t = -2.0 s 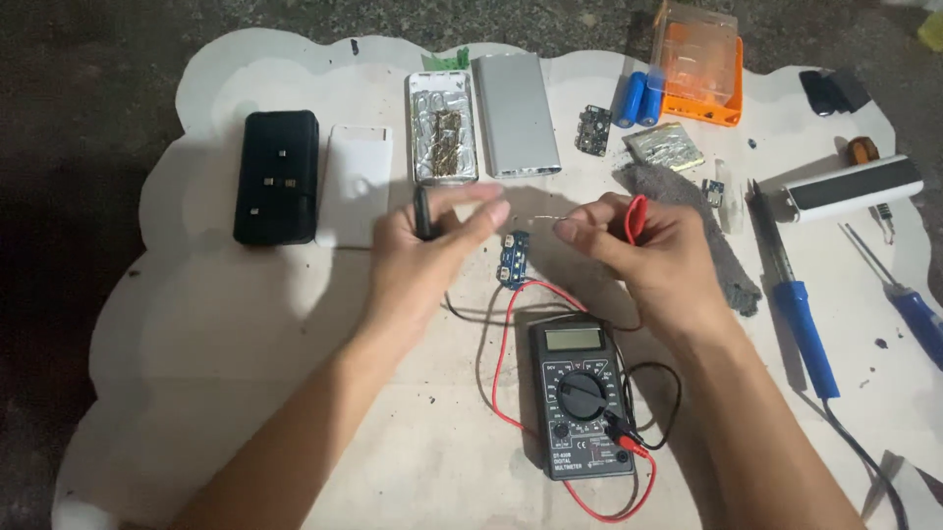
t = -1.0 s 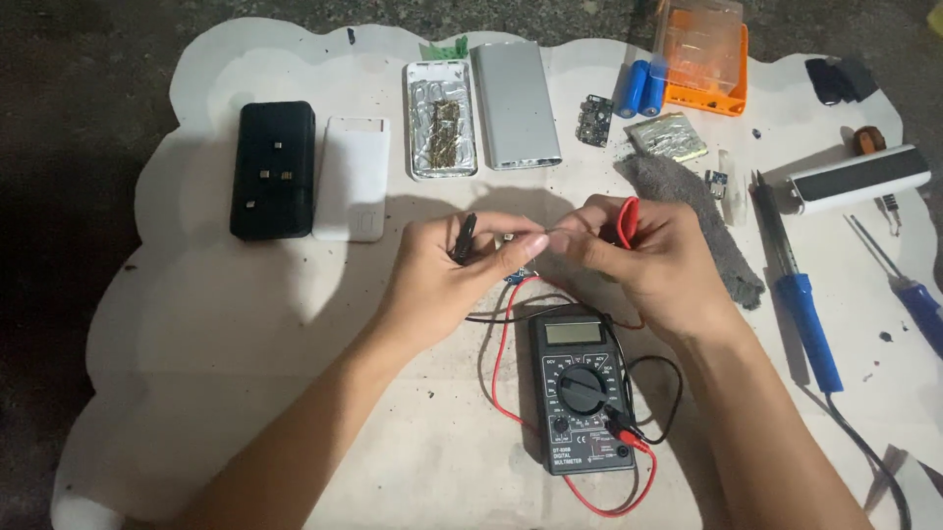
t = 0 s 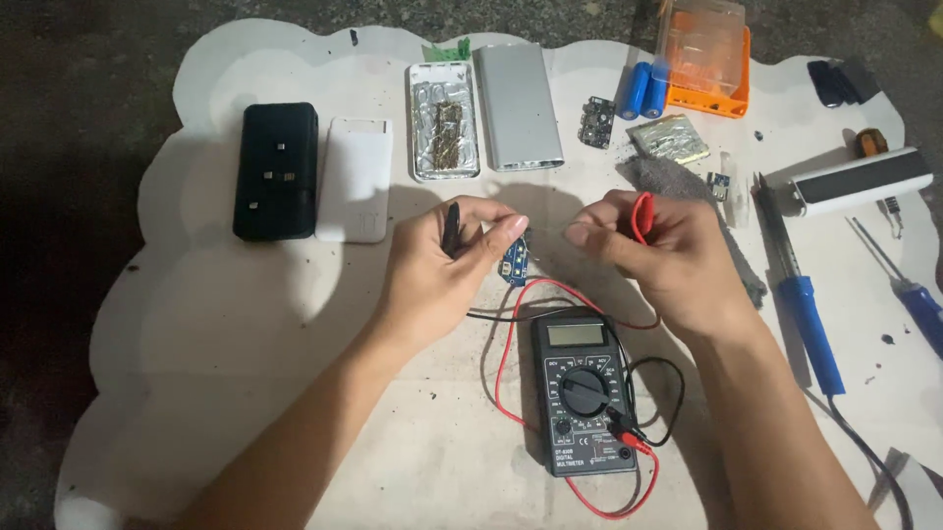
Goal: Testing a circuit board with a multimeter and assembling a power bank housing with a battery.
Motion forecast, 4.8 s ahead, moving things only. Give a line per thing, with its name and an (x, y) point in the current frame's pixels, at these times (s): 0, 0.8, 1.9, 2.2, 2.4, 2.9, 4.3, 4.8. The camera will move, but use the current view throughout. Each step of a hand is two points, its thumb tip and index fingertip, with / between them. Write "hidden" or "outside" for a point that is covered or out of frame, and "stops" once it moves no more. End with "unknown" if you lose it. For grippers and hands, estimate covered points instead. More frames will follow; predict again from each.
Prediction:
black multimeter probe: (451, 228) (474, 245) (426, 214) (475, 238) (472, 236) (471, 237) (441, 229) (500, 275)
red multimeter probe: (642, 216) (620, 227) (647, 203) (635, 211) (630, 212) (634, 212) (626, 215) (600, 231)
thin silver wire: (548, 231) hidden (575, 213) (558, 232) (553, 233) hidden (556, 243) (535, 265)
left hand: (514, 225)/(514, 224) (537, 256)/(539, 254) (497, 215)/(494, 203) (554, 244)/(549, 220) (549, 243)/(546, 229) (547, 247)/(545, 240) (505, 217)/(503, 199) (524, 243)/(533, 238)
right hand: (570, 232)/(582, 245) (545, 251)/(551, 246) (593, 199)/(594, 225) (566, 207)/(573, 226) (561, 215)/(567, 230) (572, 218)/(574, 229) (576, 226)/(581, 239) (557, 255)/(567, 262)

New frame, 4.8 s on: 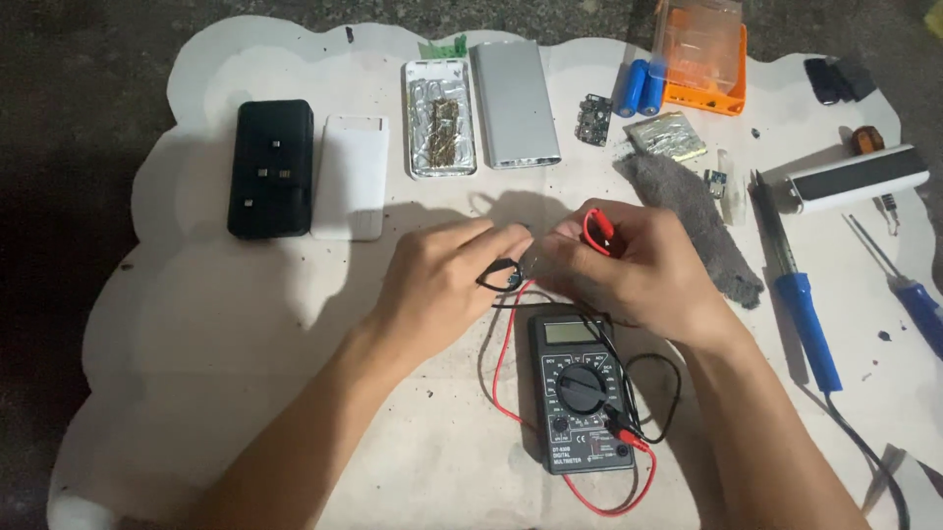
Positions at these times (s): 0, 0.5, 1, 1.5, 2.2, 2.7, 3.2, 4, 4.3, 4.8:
black multimeter probe: (498, 275) (457, 230) (468, 234) (458, 223) (466, 229) (453, 220) (449, 222) (449, 220) (445, 215) (428, 208)
red multimeter probe: (598, 231) (620, 215) (630, 213) (632, 206) (643, 198) (669, 183) (681, 196) (634, 215) (646, 204) (637, 201)
thin silver wire: (533, 265) (547, 241) (557, 238) (542, 211) (551, 222) (546, 211) (539, 206) (539, 204) (530, 202) (514, 187)
left hand: (522, 243)/(530, 238) (514, 223)/(515, 223) (548, 248)/(545, 234) (531, 235)/(528, 226) (541, 239)/(542, 230) (525, 230)/(527, 221) (525, 231)/(525, 223) (525, 228)/(528, 224) (521, 222)/(523, 213) (507, 203)/(508, 194)
right hand: (555, 255)/(565, 262) (568, 229)/(567, 234) (566, 227)/(573, 235) (561, 220)/(568, 218) (569, 208)/(578, 216) (600, 180)/(610, 206) (603, 189)/(597, 176) (567, 218)/(572, 232) (581, 209)/(571, 210) (570, 209)/(566, 215)

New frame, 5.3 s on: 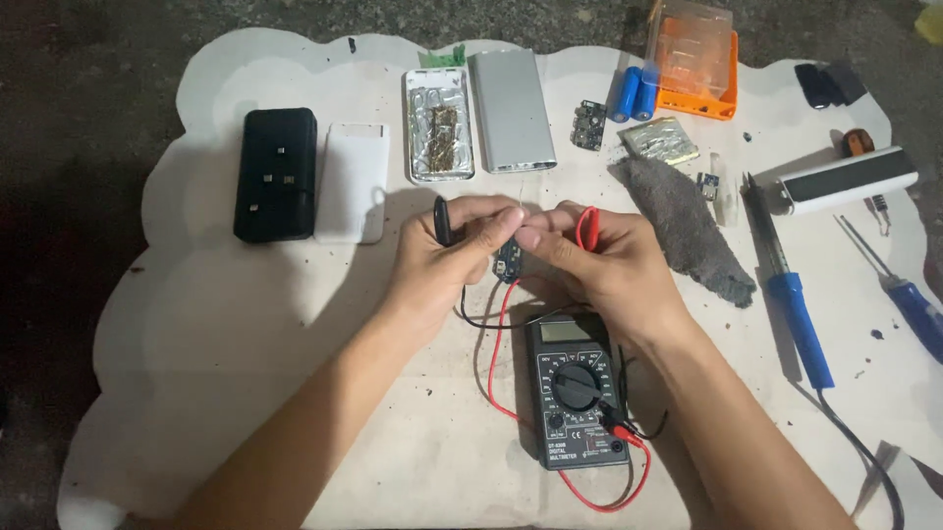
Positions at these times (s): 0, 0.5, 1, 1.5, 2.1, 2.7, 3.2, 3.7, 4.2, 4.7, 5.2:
black multimeter probe: (442, 221) (412, 202) (420, 214) (423, 214) (408, 206) (405, 202) (437, 222) (448, 228) (452, 230) (447, 228) (441, 227)
red multimeter probe: (588, 230) (592, 244) (595, 244) (587, 248) (599, 239) (600, 237) (583, 250) (613, 235) (613, 226) (621, 217) (596, 239)
thin silver wire: (522, 202) (511, 216) (521, 235) (522, 233) (520, 210) (527, 209) (511, 210) (520, 216) (523, 220) (518, 221) (514, 218)
left hand: (516, 217)/(519, 205) (494, 189)/(490, 217) (498, 224)/(493, 216) (495, 201)/(495, 205) (486, 207)/(485, 200) (471, 179)/(489, 196) (516, 225)/(515, 218) (524, 238)/(524, 232) (534, 239)/(533, 232) (524, 237)/(523, 232) (517, 227)/(518, 221)
right hand: (519, 235)/(520, 230) (527, 260)/(529, 255) (537, 256)/(547, 270) (532, 262)/(538, 266) (538, 247)/(539, 245) (539, 241)/(539, 233) (524, 255)/(525, 249) (545, 223)/(542, 210) (537, 219)/(538, 229) (543, 212)/(559, 248) (521, 252)/(535, 261)

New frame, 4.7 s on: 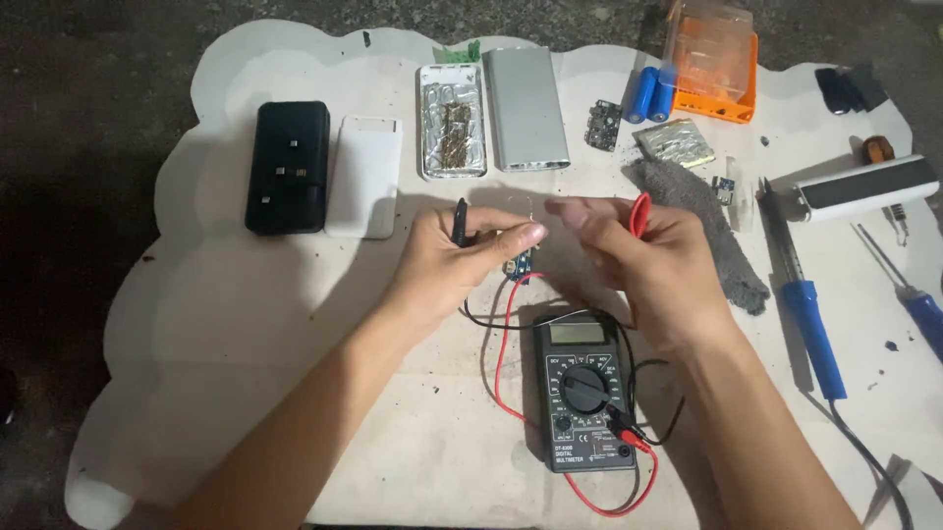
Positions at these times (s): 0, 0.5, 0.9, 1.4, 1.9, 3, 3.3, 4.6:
black multimeter probe: (460, 222) (454, 220) (416, 193) (431, 206) (409, 197) (430, 198) (433, 206) (440, 203)
red multimeter probe: (639, 215) (612, 237) (629, 233) (611, 247) (640, 240) (613, 246) (608, 261) (655, 211)
thin silver wire: (532, 216) (528, 213) (543, 210) (534, 212) (559, 209) (530, 219) (523, 238) (593, 183)
left hand: (538, 233)/(536, 228) (532, 223)/(533, 217) (501, 192)/(502, 192) (514, 200)/(516, 201) (476, 166)/(492, 192) (501, 188)/(504, 191) (514, 205)/(511, 193) (501, 187)/(503, 188)
right hand: (559, 208)/(574, 245) (535, 249)/(548, 258) (547, 247)/(554, 243) (540, 254)/(555, 265) (559, 238)/(565, 227) (560, 257)/(551, 246) (544, 274)/(548, 270) (603, 212)/(616, 193)

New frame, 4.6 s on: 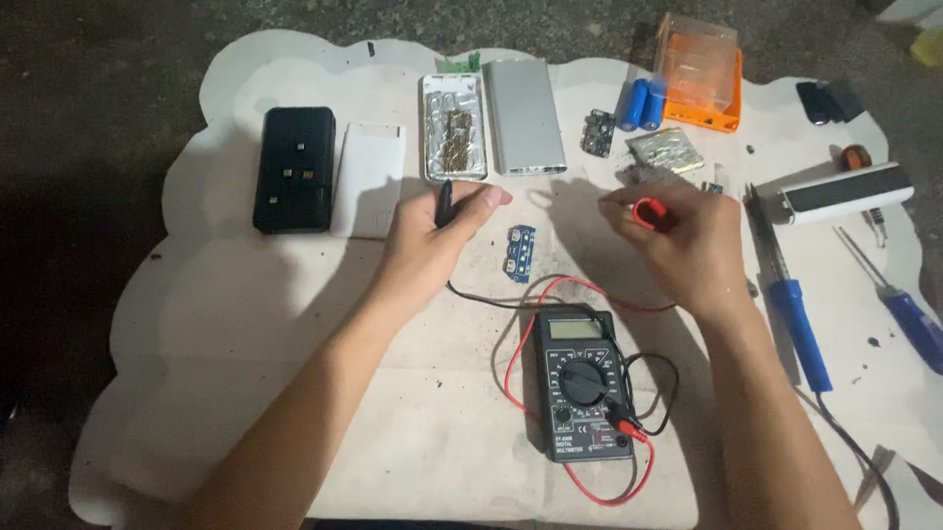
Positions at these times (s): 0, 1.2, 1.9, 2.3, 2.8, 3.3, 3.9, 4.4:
black multimeter probe: (443, 205) (449, 214) (456, 214) stops
red multimeter probe: (648, 213) (619, 236) (609, 239) (604, 245) (603, 246) (602, 248) (597, 247) (584, 258)
thin silver wire: (589, 187) (545, 232) (535, 236) (536, 243) (532, 244) (533, 249) hidden hidden
left hand: (503, 189)/(504, 191) (509, 211)/(506, 209) (513, 212)/(506, 220) stops
right hand: (599, 215)/(612, 197) (570, 250)/(561, 245) (558, 259)/(547, 243) (552, 264)/(546, 256) (550, 265)/(546, 257) (548, 265)/(546, 260) (547, 266)/(541, 264) (542, 278)/(542, 258)

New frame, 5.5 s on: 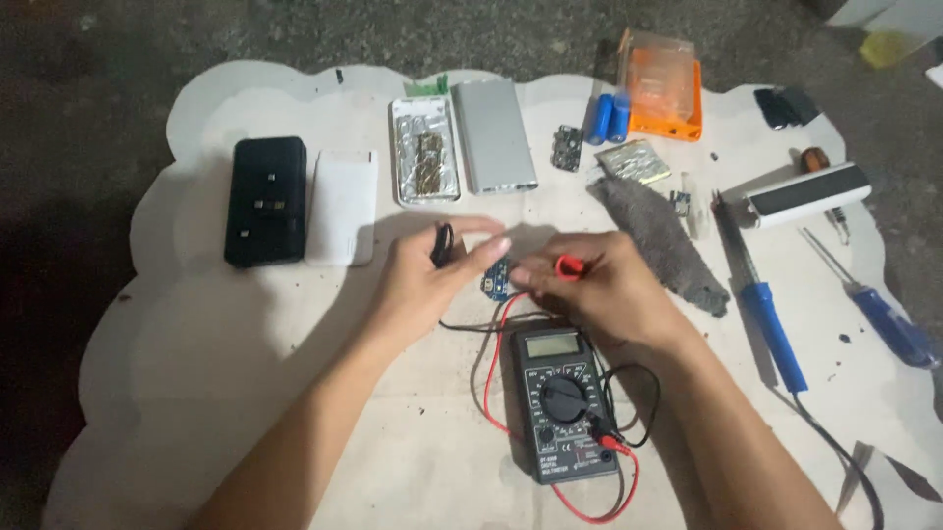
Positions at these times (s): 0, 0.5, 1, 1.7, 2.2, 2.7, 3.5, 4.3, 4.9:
red multimeter probe: (569, 268) (600, 241) (669, 152) (615, 207) (626, 205) (616, 208) (599, 204) (599, 196) (599, 195)
silver pouch battery: (634, 162) (634, 162) (625, 159) (542, 235) (511, 244) (510, 245) (505, 244) stops
grey cloth rag: (660, 240) (660, 240) (660, 240) (599, 266) (564, 268) stops
left hand: (498, 232)/(492, 235) (495, 245)/(490, 254) (490, 222)/(496, 245) (509, 252)/(501, 226) (509, 258)/(502, 251) (507, 259)/(503, 243) (507, 260)/(500, 250) (507, 256)/(501, 245) (506, 256)/(499, 240)
right hand: (517, 286)/(525, 292) (541, 253)/(541, 240) (629, 169)/(635, 157) (541, 233)/(550, 217) (555, 216)/(559, 199) (547, 221)/(539, 208) (542, 220)/(540, 212) (541, 213)/(544, 209) (543, 215)/(557, 220)

